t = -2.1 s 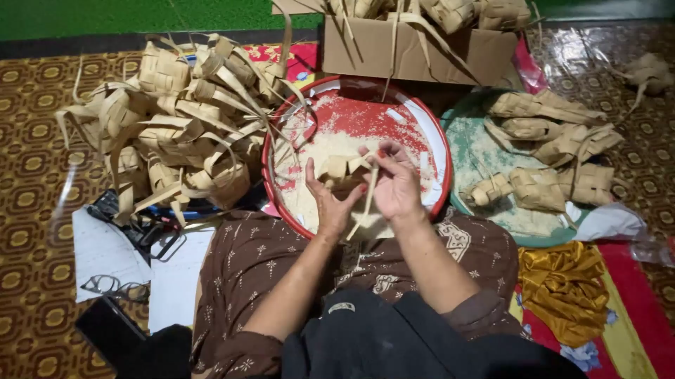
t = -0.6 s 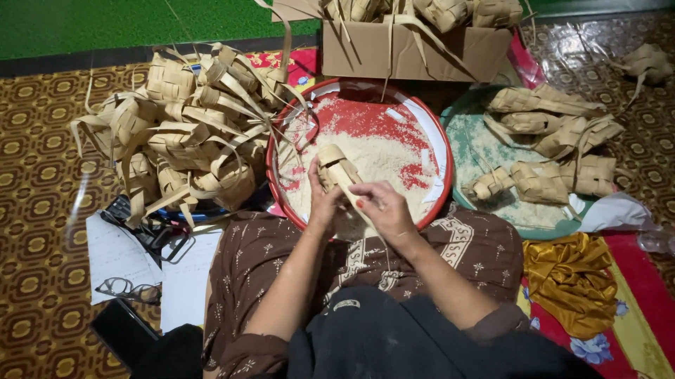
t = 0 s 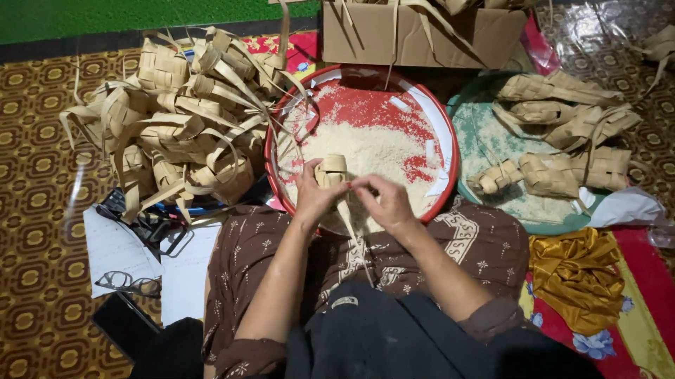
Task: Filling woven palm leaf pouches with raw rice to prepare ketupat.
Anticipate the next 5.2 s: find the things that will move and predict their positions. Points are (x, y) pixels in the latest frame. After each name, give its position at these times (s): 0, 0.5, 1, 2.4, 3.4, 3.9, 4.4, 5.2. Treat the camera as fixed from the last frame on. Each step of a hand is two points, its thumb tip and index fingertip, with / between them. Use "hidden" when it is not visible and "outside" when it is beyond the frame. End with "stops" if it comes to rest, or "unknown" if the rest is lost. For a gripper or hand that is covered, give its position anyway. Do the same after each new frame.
left hand: (354, 190)/(323, 163) (359, 191)/(329, 167) (358, 197)/(339, 153) (358, 187)/(346, 158) stops
right hand: (358, 192)/(351, 186) (348, 178)/(343, 167) (355, 169)/(349, 166) (379, 112)/(367, 121) (390, 104)/(376, 111) (399, 127)/(386, 126) (390, 141)/(375, 143) (401, 125)/(390, 135)

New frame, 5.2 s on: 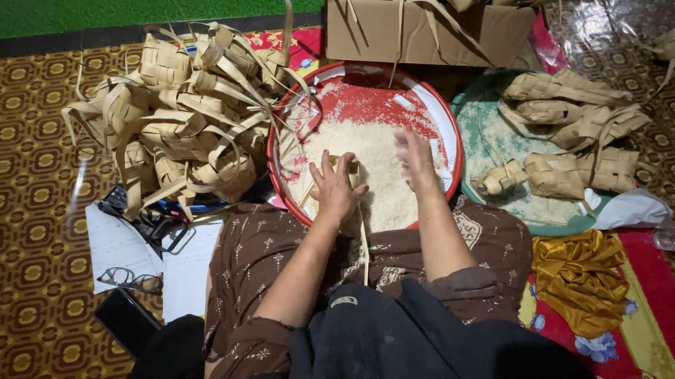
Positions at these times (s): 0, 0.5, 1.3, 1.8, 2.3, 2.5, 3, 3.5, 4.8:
right hand: (408, 124)/(396, 133) (391, 137)/(375, 138) (398, 144)/(400, 153) (397, 126)/(382, 132) (396, 110)/(381, 122) (397, 122)/(382, 132) (408, 163)/(394, 164) (403, 103)/(385, 119) (396, 105)/(382, 119)

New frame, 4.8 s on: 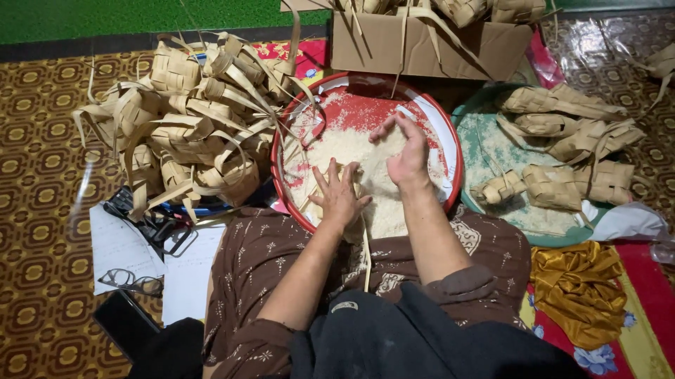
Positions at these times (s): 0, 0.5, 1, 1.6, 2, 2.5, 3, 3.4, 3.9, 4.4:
right hand: (400, 114)/(387, 127) (384, 210)/(384, 217) (383, 205)/(374, 204) (387, 242)/(388, 237) (396, 278)/(398, 268) (394, 268)/(395, 269) (392, 255)/(396, 256) (418, 182)/(424, 186) (404, 140)/(393, 147) (405, 114)/(392, 125)

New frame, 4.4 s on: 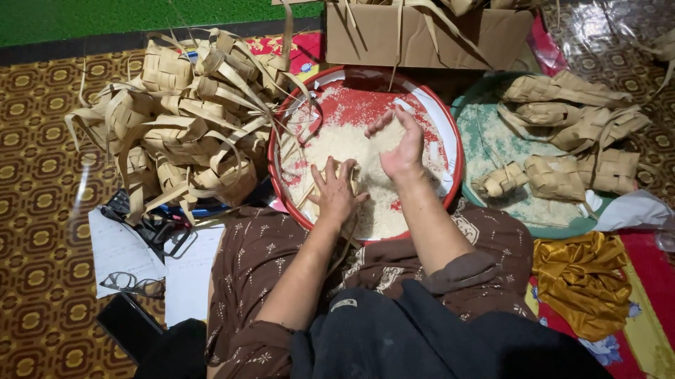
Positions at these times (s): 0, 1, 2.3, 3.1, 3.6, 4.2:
right hand: (401, 107)/(388, 119) (401, 107)/(385, 121) (391, 121)/(382, 141) (388, 148)/(379, 151) (374, 147)/(377, 153) (391, 136)/(378, 147)

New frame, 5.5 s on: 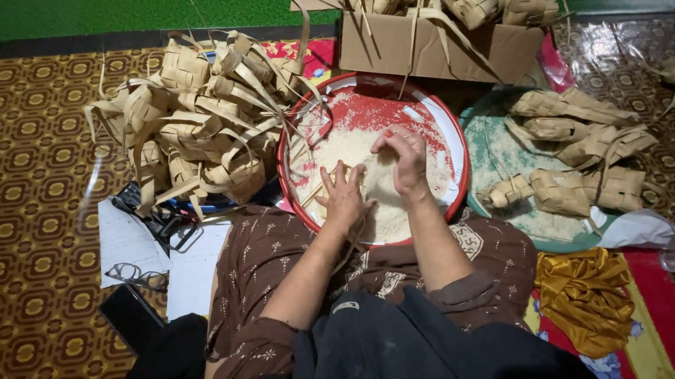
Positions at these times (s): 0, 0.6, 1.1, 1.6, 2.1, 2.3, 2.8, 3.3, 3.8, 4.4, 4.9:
right hand: (388, 131)/(381, 147) (383, 172)/(377, 170) (386, 133)/(379, 144) (368, 178)/(374, 171) (403, 129)/(395, 142) (392, 122)/(386, 133) (371, 179)/(374, 170) (395, 134)/(387, 141) (361, 187)/(361, 189) (360, 179)/(361, 183) (407, 155)/(408, 148)

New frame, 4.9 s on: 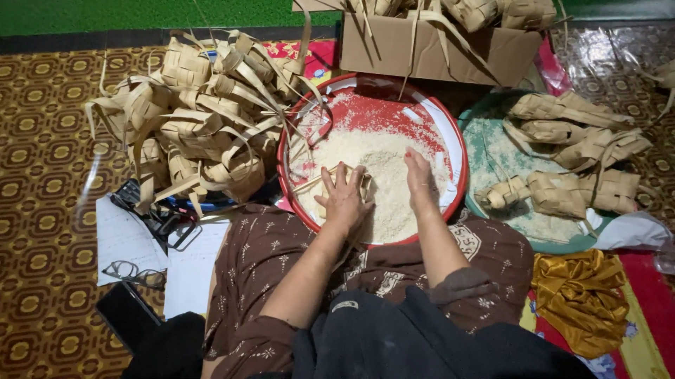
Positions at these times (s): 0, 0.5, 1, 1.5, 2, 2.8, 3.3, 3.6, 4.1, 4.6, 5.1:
right hand: (407, 155)/(407, 148) (402, 174)/(393, 175) (406, 121)/(396, 131) (384, 188)/(391, 188) (410, 155)/(401, 165) (385, 175)/(380, 178) (406, 138)/(395, 144) (391, 132)/(382, 140) (390, 157)/(392, 153) (412, 152)/(400, 155) (394, 138)/(384, 143)

